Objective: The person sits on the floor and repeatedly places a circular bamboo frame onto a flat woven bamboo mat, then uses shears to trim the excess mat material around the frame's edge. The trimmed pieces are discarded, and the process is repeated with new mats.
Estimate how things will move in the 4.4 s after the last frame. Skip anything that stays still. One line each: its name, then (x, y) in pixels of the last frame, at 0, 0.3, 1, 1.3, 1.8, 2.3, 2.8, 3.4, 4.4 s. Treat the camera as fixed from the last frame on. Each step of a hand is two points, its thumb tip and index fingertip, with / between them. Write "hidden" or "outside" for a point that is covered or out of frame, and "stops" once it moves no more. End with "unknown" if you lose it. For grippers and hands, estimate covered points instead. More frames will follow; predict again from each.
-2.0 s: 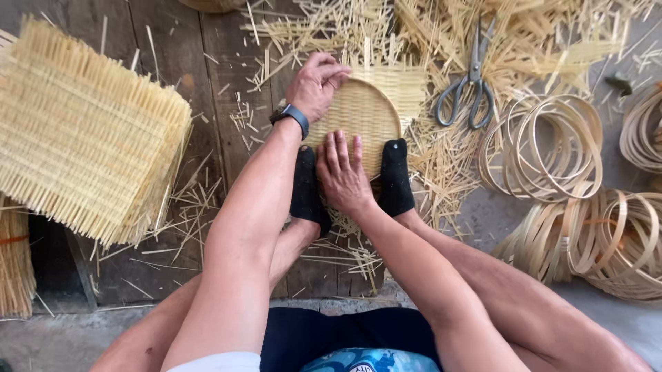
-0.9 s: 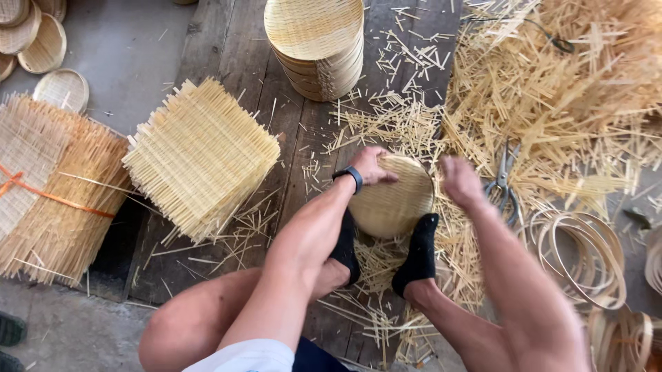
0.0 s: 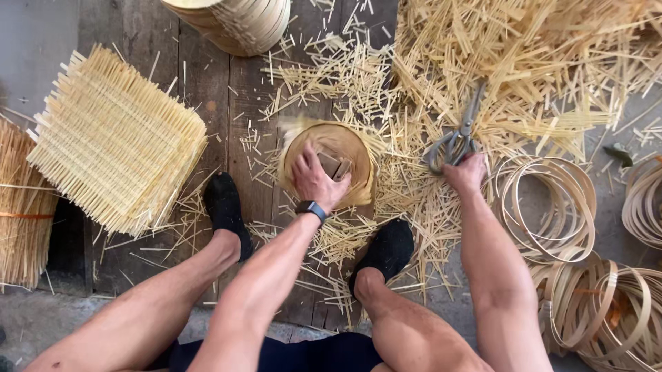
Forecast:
large metal shears: (462, 134) (461, 168) (412, 159) (434, 193) (410, 164) (409, 159) (417, 161) (404, 158) (405, 160)
round wooden mold with block base: (329, 163) (344, 168) (362, 181) (346, 171) (357, 184) (359, 179) (355, 181) (351, 182) (344, 180)
woven bamboo mat: (329, 165) (342, 170) (359, 184) (344, 174) (355, 183) (356, 179) (353, 180) (348, 179) (344, 179)
circular bamboo hoop: (329, 165) (343, 169) (362, 183) (345, 172) (356, 183) (358, 179) (355, 180) (351, 182) (344, 180)
left hand: (348, 174)/(305, 136) (354, 193)/(339, 137) (367, 205)/(361, 154) (360, 195)/(337, 147) (351, 206)/(368, 156) (378, 199)/(360, 160) (366, 208)/(371, 172) (366, 203)/(347, 152) (358, 206)/(350, 152)
right hand: (442, 168)/(466, 157) (437, 185)/(448, 185) (425, 173)/(445, 166) (429, 201)/(453, 188) (424, 178)/(446, 167) (429, 171)/(444, 160) (431, 169)/(443, 160) (414, 176)/(435, 153) (423, 171)/(431, 158)

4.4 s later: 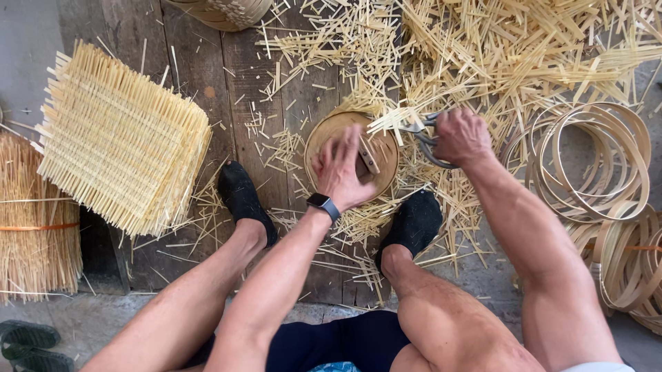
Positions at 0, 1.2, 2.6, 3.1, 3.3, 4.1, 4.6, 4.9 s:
large metal shears: (418, 127) (414, 126) (490, 87) stops
round wooden mold with block base: (353, 155) (349, 159) (359, 164) (364, 143) (358, 145) (458, 153) (467, 156) (497, 148)
woven bamboo mat: (353, 154) (350, 160) hidden hidden hidden (333, 138) (387, 166) (385, 157)
circular bamboo hoop: (353, 155) (350, 160) (360, 164) (364, 143) (357, 145) (333, 138) (387, 166) (385, 157)
left hand: (370, 181)/(357, 123) (355, 198)/(378, 163) (324, 151)/(316, 146) (340, 176)/(344, 175) (330, 167)/(333, 165) (303, 111)/(294, 109) (415, 209)/(407, 180) (406, 207)/(407, 189)
right hand: (438, 136)/(447, 121) (434, 132)/(445, 127) (402, 170)/(404, 171) (399, 166)/(398, 169) (401, 162)/(409, 153) (508, 163)/(476, 138) (519, 165)/(485, 141) (553, 167)/(522, 126)

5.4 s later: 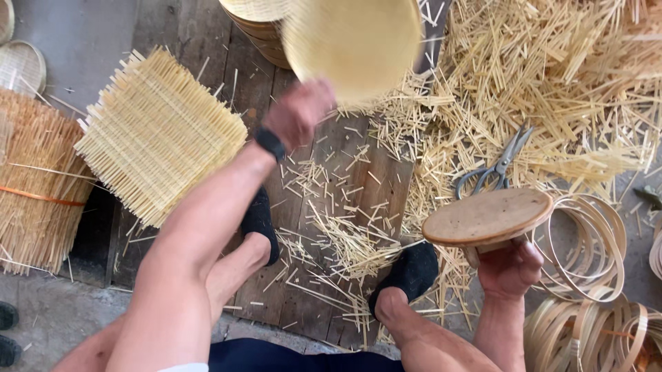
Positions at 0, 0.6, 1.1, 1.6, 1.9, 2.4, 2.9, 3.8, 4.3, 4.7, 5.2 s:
round wooden mold with block base: (487, 217) (464, 215) (390, 189) (368, 183) (363, 178) (363, 178) hidden hidden hidden hidden hidden
woven bamboo mat: (352, 39) outside outside stops
circular bamboo hoop: (352, 39) outside outside stops
woven bamboo mat: (160, 134) (160, 134) (160, 134) (160, 134) (159, 128) (71, 88) (369, 184) (382, 179) stops
circular bamboo hoop: hidden hidden hidden hidden hidden hidden (566, 243) (608, 240) (550, 272) (457, 324) (433, 194)
left hand: (313, 105)/(329, 95) (263, 23)/(280, 14) (356, 159)/(357, 154) (224, 159)/(193, 124) (200, 174)/(166, 139) (107, 139)/(107, 133) (347, 243)/(359, 225) (312, 151)/(286, 133) (468, 236)/(487, 214) (384, 146)/(404, 196) (323, 124)/(343, 148)
right hand: (530, 244)/(510, 216) (504, 240)/(483, 210) (446, 192)/(419, 180) (415, 198)/(402, 201) (423, 198)/(407, 201) (427, 196)/(411, 198) (405, 201)/(409, 191) (583, 267)/(593, 271) (498, 247)/(512, 227) (386, 218)/(396, 200) (507, 148)/(473, 150)

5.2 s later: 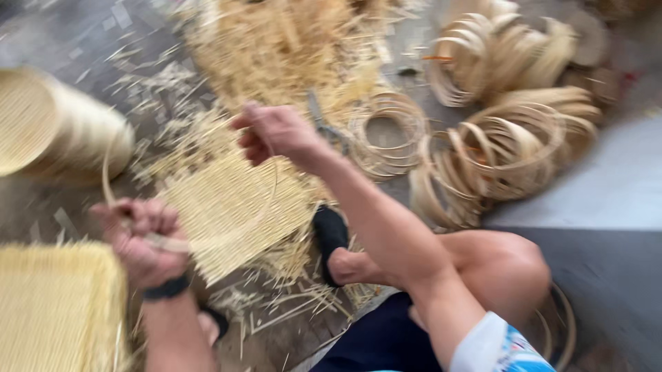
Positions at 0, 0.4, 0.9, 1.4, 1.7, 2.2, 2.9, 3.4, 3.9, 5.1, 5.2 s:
large metal shears: (323, 124) (323, 124) (323, 124) (323, 124) (323, 124) (323, 124) (323, 124) (323, 124) (323, 124) (311, 138) (311, 138)
woven bamboo mat: (236, 212) (236, 212) (236, 212) (236, 212) (236, 212) (236, 212) (224, 202) (229, 207) (234, 209) (227, 218) (220, 214)
circular bamboo hoop: (191, 181) (216, 223) (204, 214) (222, 215) (226, 214) (229, 213) (219, 204) (218, 203) (226, 205) (223, 215) (214, 210)
left hand: (94, 207)/(132, 211) (150, 196)/(156, 220) (165, 229)/(159, 226) (194, 238)/(185, 235) (200, 236)/(191, 231) (201, 236)/(194, 234) (207, 178)/(203, 170) (201, 174)/(206, 176) (208, 172)/(211, 180) (226, 253)/(210, 239) (239, 231)/(197, 219)
right hand: (235, 118)/(228, 136) (249, 152)/(260, 177) (253, 179)/(254, 173) (266, 185)/(267, 177) (268, 182)/(269, 176) (270, 182)/(271, 177) (232, 262)/(210, 226) (213, 171)/(209, 166) (230, 162)/(249, 174) (312, 171)/(326, 154) (314, 169)/(327, 154)

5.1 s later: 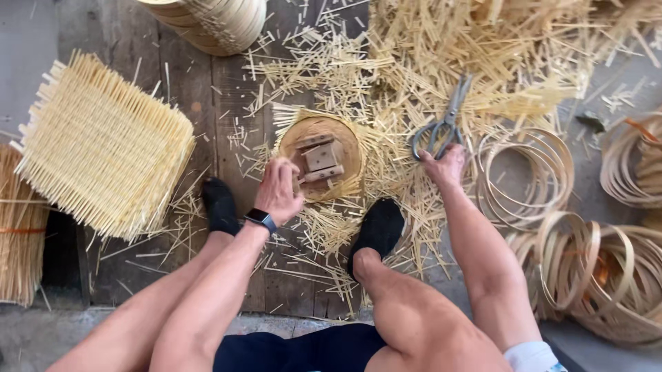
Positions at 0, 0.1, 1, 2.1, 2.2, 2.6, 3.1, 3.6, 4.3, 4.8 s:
large metal shears: (448, 122) (447, 120) (387, 163) (388, 145) (396, 148) (394, 146) (395, 146) (384, 140) (388, 145) (376, 144)
round wooden mold with block base: (321, 157) (318, 150) (324, 153) (335, 158) (334, 159) (334, 162) (334, 165) (333, 165) (327, 170) (328, 168)
woven bamboo mat: (321, 157) (318, 151) (320, 155) (334, 159) (333, 160) (332, 162) (332, 164) stops
circular bamboo hoop: (321, 157) (318, 151) (323, 153) (335, 158) (334, 159) (334, 162) (334, 165) (333, 165) (327, 170) (328, 168)
left hand: (300, 186)/(295, 166) (323, 176)/(296, 142) (342, 177)/(317, 130) (356, 180)/(344, 131) (356, 182)/(348, 134) (351, 187)/(340, 137) (342, 192)/(336, 138) (350, 184)/(319, 135) (323, 194)/(344, 152) (344, 192)/(311, 139)
right hand: (423, 155)/(449, 147) (426, 154)/(449, 146) (374, 176)/(385, 189) (400, 154)/(419, 142) (400, 153)/(418, 144) (411, 150)/(419, 141) (402, 153)/(418, 140) (399, 154)/(412, 133) (399, 149)/(412, 138) (390, 155)/(407, 136)

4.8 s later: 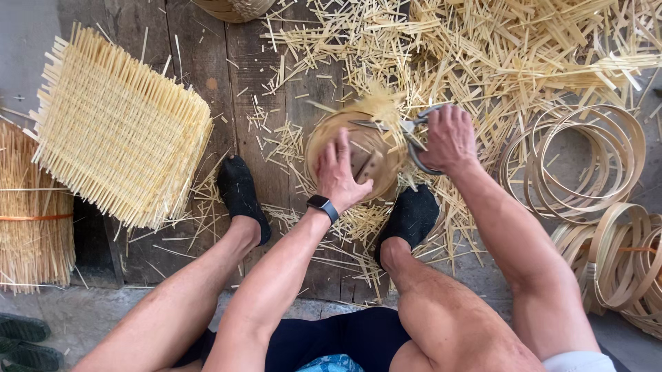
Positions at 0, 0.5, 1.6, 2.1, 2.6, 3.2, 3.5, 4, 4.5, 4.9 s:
large metal shears: (408, 127) (412, 130) (475, 199) (515, 80) (471, 102) stops
round wooden mold with block base: (354, 157) (353, 163) (352, 165) (345, 169) (358, 168) (355, 176) (356, 171) (354, 160) (381, 143) (416, 149)
woven bamboo mat: (354, 155) (353, 162) hidden hidden hidden hidden hidden hidden (364, 137) (349, 141)
circular bamboo hoop: (354, 157) (353, 163) (352, 165) (345, 169) (358, 168) (354, 176) (356, 171) (354, 160) (368, 137) (349, 141)
left hand: (369, 183)/(336, 126) (352, 197)/(361, 136) (341, 199)/(378, 152) (349, 129)/(337, 112) (374, 125)/(370, 120) (319, 161)/(316, 156) (318, 157)/(316, 153) (330, 189)/(332, 186) (349, 162)/(348, 144) (305, 112)/(316, 130)
right hand: (423, 142)/(444, 121) (414, 150)/(439, 120) (482, 212)/(489, 204) (493, 96)/(507, 103) (397, 157)/(399, 159) (394, 176)/(395, 175) (401, 172)/(399, 172) (392, 176)/(394, 179) (370, 178)/(409, 135) (439, 164)/(430, 140)

